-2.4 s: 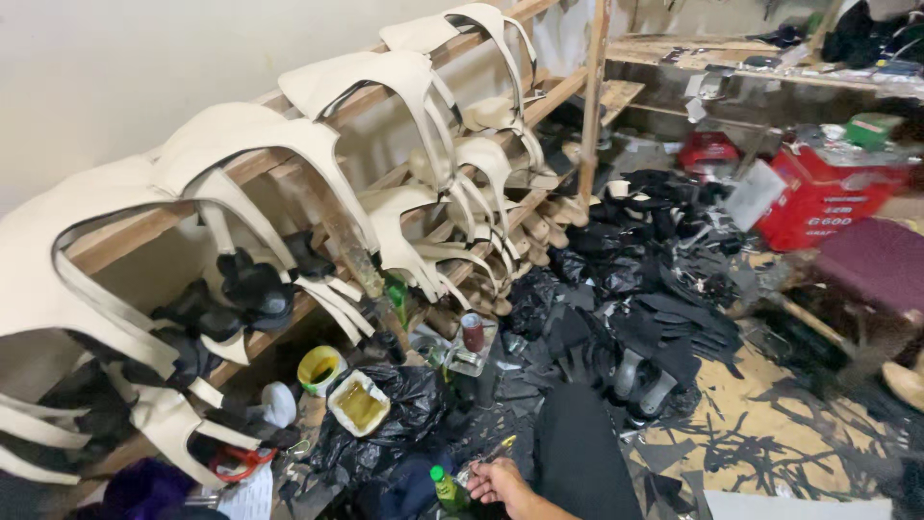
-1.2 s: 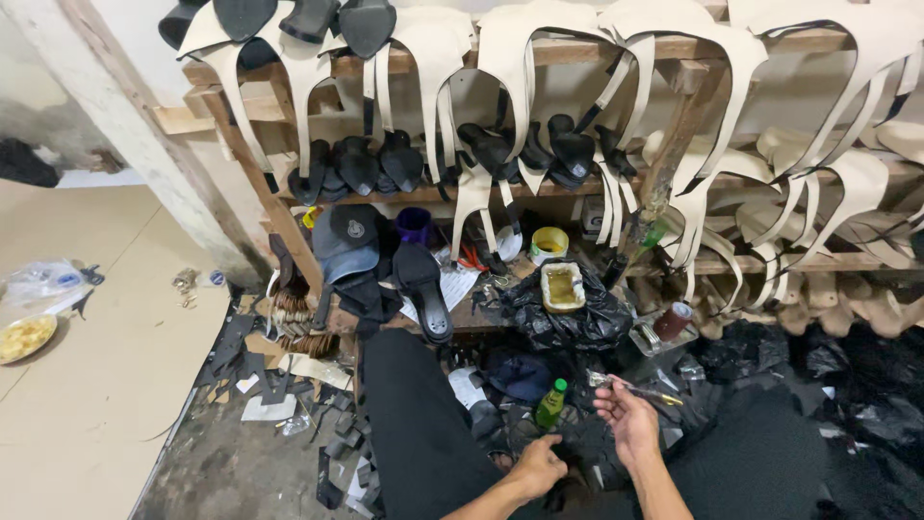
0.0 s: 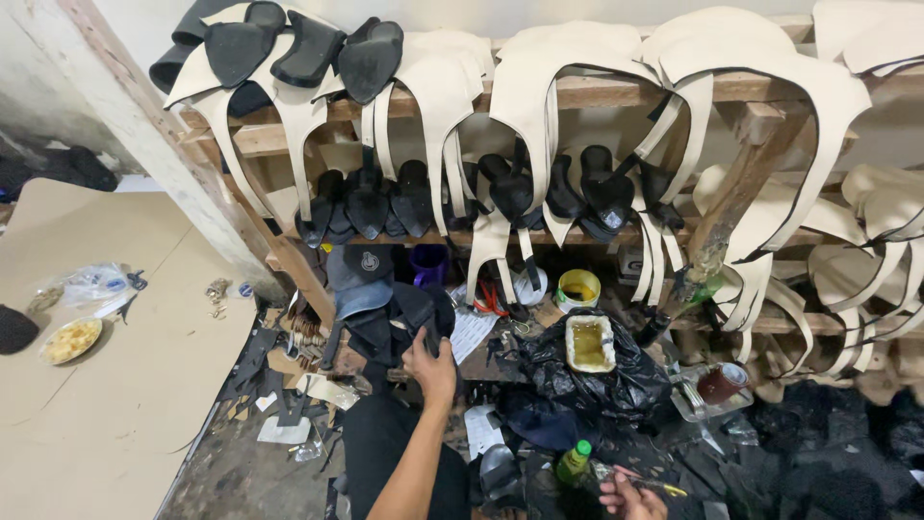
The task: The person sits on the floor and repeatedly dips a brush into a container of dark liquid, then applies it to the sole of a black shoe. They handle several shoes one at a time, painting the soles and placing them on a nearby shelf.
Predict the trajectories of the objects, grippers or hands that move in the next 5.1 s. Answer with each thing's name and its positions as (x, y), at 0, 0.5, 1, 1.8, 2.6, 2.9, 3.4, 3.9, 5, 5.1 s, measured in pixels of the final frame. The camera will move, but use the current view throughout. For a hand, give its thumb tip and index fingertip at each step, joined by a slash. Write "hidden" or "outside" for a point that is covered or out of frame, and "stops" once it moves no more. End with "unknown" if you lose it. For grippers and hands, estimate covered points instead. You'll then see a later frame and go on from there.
yellow-tipped glue brush: (644, 481) (674, 431) (627, 334) (635, 364) (644, 400) (645, 386) (645, 394) (613, 432) (593, 455) (586, 467)
black pointed shoe sole: (420, 318) (455, 396) (470, 457) (486, 455) (539, 440) (540, 444) (546, 444) (544, 439) (546, 419) (542, 415)
left hand: (448, 336)/(422, 322) (413, 416)/(439, 389) (436, 449)/(465, 432) (457, 443)/(485, 430) (508, 428)/(539, 389) (512, 431)/(544, 396) (515, 420)/(553, 390) (511, 420)/(543, 387) (510, 402)/(544, 370) (508, 398)/(540, 362)
right hand: (609, 453)/(604, 448) (646, 409)/(639, 408) (612, 348)/(619, 340) (615, 357)/(633, 356) (597, 400)/(598, 382) (606, 389)/(602, 375) (600, 399)/(599, 382) (575, 415)/(581, 396) (555, 438)/(563, 419) (548, 453)/(553, 431)

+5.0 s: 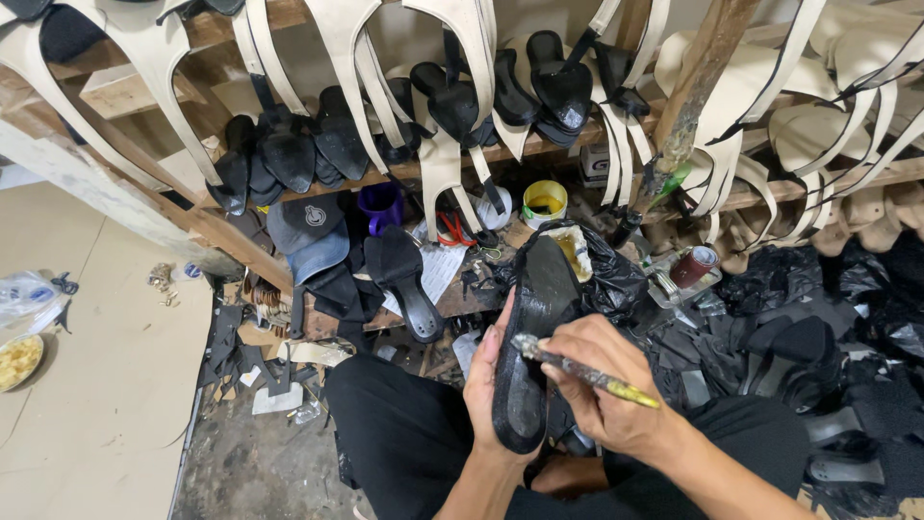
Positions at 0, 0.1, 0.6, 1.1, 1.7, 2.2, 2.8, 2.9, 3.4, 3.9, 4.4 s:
yellow-tipped glue brush: (585, 373) (579, 386) (599, 234) (586, 257) (610, 336) (611, 349) (607, 352) (604, 363) (622, 370) (612, 388) (604, 425)
black pointed shoe sole: (530, 344) (526, 341) (474, 365) (478, 371) (525, 334) (533, 332) (537, 325) (535, 322) (536, 317) stops
left hand: (490, 333)/(519, 292) (487, 331)/(514, 286) (441, 357)/(460, 320) (446, 366)/(466, 328) (490, 336)/(510, 292) (500, 334)/(521, 286) (491, 325)/(526, 282) (489, 321)/(521, 275) (499, 322)/(522, 275) (502, 322)/(523, 272) (496, 315)/(522, 267)
right hand: (543, 364)/(549, 343) (538, 379)/(540, 357) (581, 247)/(592, 245) (576, 265)/(594, 262) (563, 337)/(564, 314) (567, 342)/(568, 318) (563, 357)/(558, 336) (560, 370)/(553, 348) (565, 361)/(565, 339) (554, 389)/(552, 365) (546, 423)/(538, 399)

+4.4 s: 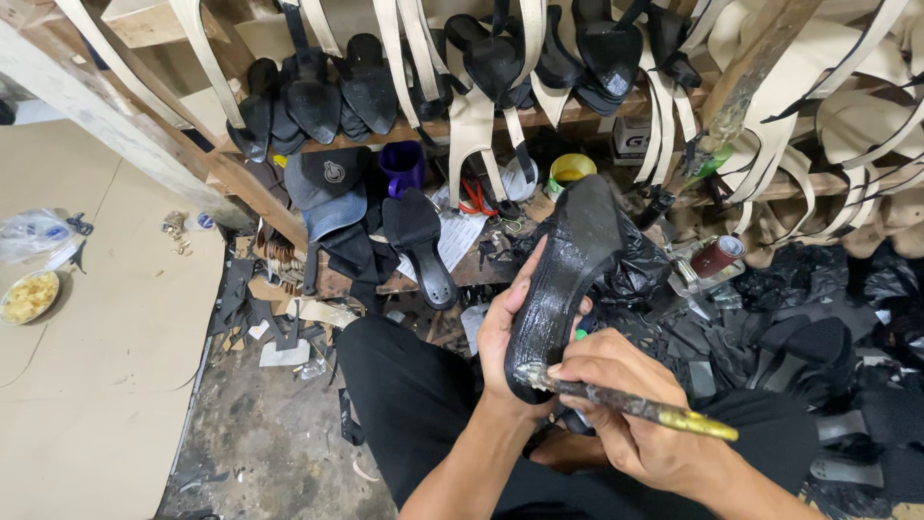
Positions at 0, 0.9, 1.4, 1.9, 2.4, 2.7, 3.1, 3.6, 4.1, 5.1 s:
yellow-tipped glue brush: (628, 403) (626, 416) (776, 224) (650, 318) (689, 319) (669, 324) (645, 342) (642, 333) (646, 326) (589, 354)
black pointed shoe sole: (559, 287) (591, 307) (588, 324) (530, 304) (565, 347) (565, 352) (568, 355) (558, 350) (563, 354) (543, 351)
left hand: (521, 284)/(551, 238) (555, 296)/(602, 265) (515, 277)/(593, 286) (471, 273)/(523, 235) (524, 318)/(564, 284) (540, 328)/(544, 294) (545, 327)/(558, 290) (522, 314)/(560, 289) (535, 321)/(559, 288) (517, 311)/(547, 286)
right hand: (567, 396)/(562, 371) (576, 405)/(561, 375) (727, 254)/(701, 244) (645, 321)/(612, 308) (623, 296)/(634, 267) (612, 285)/(629, 260) (593, 299)/(609, 273) (593, 307)/(600, 278) (605, 289)/(616, 265) (580, 333)/(576, 293)

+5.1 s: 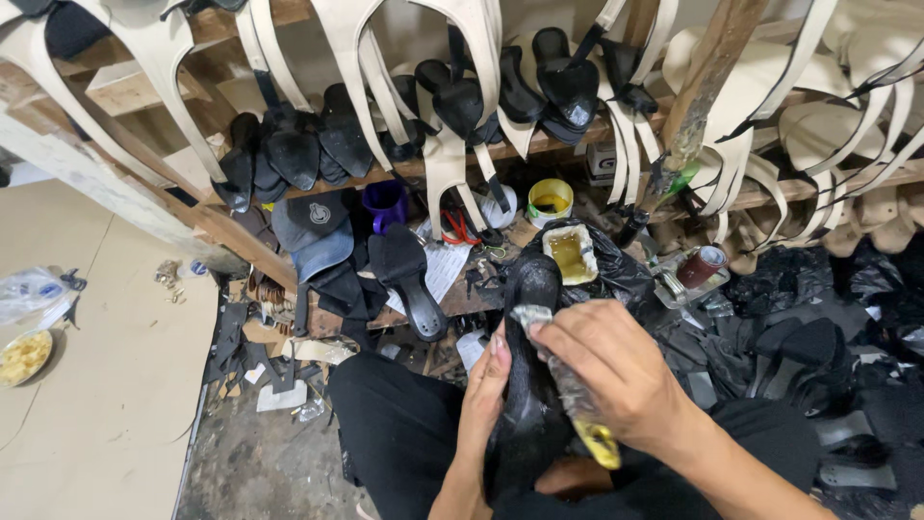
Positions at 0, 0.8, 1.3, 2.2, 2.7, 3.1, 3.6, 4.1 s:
yellow-tipped glue brush: (566, 381) (615, 335) (584, 358) (589, 235) (656, 233) (599, 335) (605, 366) (639, 325)
black pointed shoe sole: (528, 378) (533, 381) (530, 376) (454, 403) (499, 373) (530, 369) (526, 366) (544, 374)
left hand: (499, 341)/(528, 313) (495, 346)/(535, 316) (491, 335)/(531, 311) (427, 374)/(466, 357) (472, 356)/(485, 317) (509, 360)/(516, 314) (504, 357)/(513, 310) (516, 375)/(529, 315)
right hand: (557, 360)/(547, 322) (574, 319)/(574, 296) (575, 356)/(554, 321) (574, 256)/(591, 255) (609, 264)/(605, 254) (562, 328)/(560, 302) (563, 348)/(561, 322) (586, 305)/(587, 283)

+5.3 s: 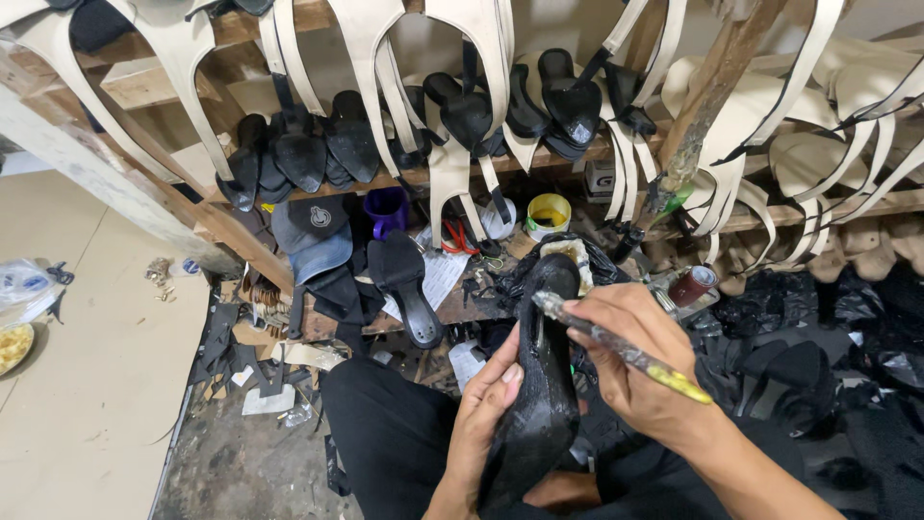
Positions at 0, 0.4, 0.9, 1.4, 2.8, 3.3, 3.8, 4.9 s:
yellow-tipped glue brush: (622, 348) (607, 352) (612, 366) (609, 363) (584, 449) (575, 420) (543, 503) (608, 379)
black pointed shoe sole: (537, 380) (527, 377) (520, 370) (521, 366) (512, 361) (525, 362) (522, 351) (516, 353)
left hand: (517, 377)/(529, 323) (503, 363)/(517, 319) (495, 357)/(508, 313) (497, 352)/(505, 308) (485, 330)/(495, 299) (506, 321)/(524, 294) (502, 311)/(520, 291) (490, 332)/(508, 288)
right hand: (573, 328)/(575, 306) (566, 355)/(559, 332) (573, 364)/(565, 341) (563, 373)/(558, 349) (519, 486)/(517, 407) (535, 421)/(521, 390) (538, 464)/(516, 437) (553, 401)/(544, 379)

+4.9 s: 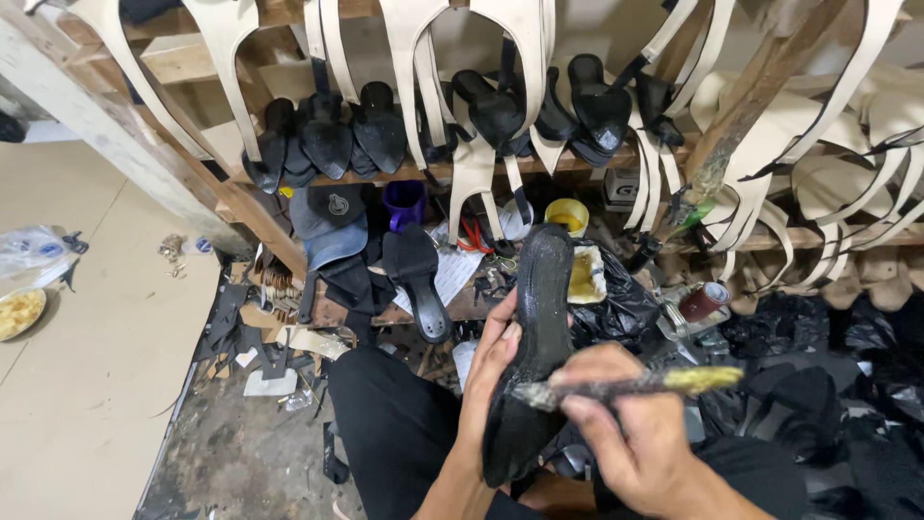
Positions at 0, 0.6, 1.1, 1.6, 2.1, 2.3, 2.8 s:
yellow-tipped glue brush: (627, 387) (647, 316) (624, 311) (561, 468) (554, 497) (539, 501) (709, 298)
black pointed shoe sole: (533, 354) (549, 373) (542, 368) (515, 346) (507, 341) (502, 340) (525, 341)
left hand: (509, 331)/(527, 289) (528, 357)/(548, 314) (514, 345)/(535, 304) (490, 314)/(502, 289) (489, 305)/(516, 299) (485, 305)/(515, 304) (502, 323)/(545, 307)
right hand: (568, 404)/(561, 382) (592, 317)/(599, 297) (585, 314)/(584, 295) (525, 448)/(519, 424) (534, 471)/(516, 453) (538, 458)/(519, 447) (684, 301)/(664, 285)

